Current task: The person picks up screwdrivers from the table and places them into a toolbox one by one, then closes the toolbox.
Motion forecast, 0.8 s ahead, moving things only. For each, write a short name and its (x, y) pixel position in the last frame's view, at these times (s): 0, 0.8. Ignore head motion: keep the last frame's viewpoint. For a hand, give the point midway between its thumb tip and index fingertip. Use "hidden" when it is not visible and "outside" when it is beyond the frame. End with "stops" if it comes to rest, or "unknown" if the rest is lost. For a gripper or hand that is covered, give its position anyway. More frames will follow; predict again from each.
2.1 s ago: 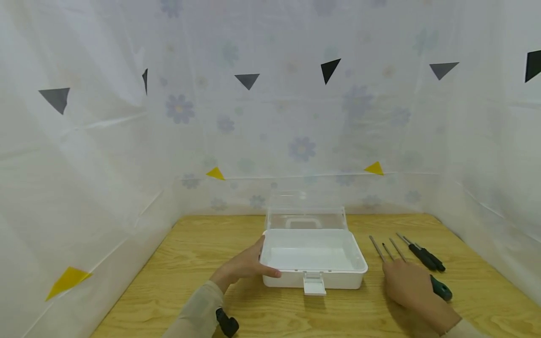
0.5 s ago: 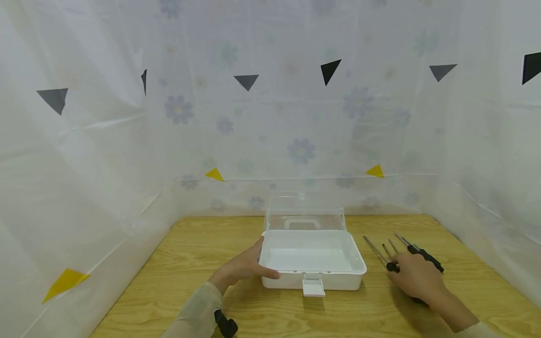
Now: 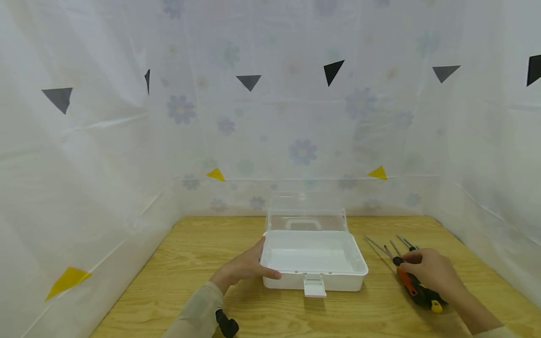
right hand: (402, 264) (419, 258)

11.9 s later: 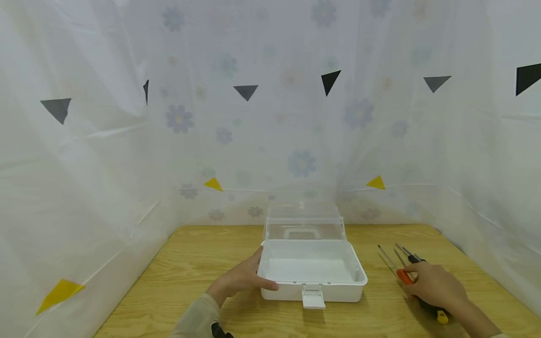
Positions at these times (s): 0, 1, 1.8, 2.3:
orange-handled screwdriver: (402, 275) (403, 256) (391, 256) hidden
right hand: (402, 281) (412, 263) (404, 259) unknown

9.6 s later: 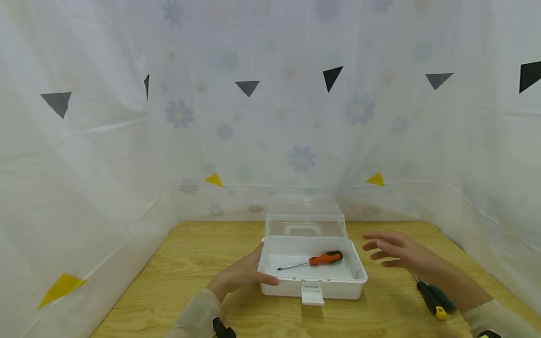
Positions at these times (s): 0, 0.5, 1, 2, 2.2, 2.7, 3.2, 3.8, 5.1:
black screwdriver with yellow end cap: (420, 285) (420, 285) (420, 285) (420, 285) (420, 285) (420, 285) (421, 286) (422, 280) (416, 265)
right hand: (373, 239) (388, 246) (402, 252) (419, 281) (420, 286) (426, 307) (432, 309) (433, 298) (438, 275)

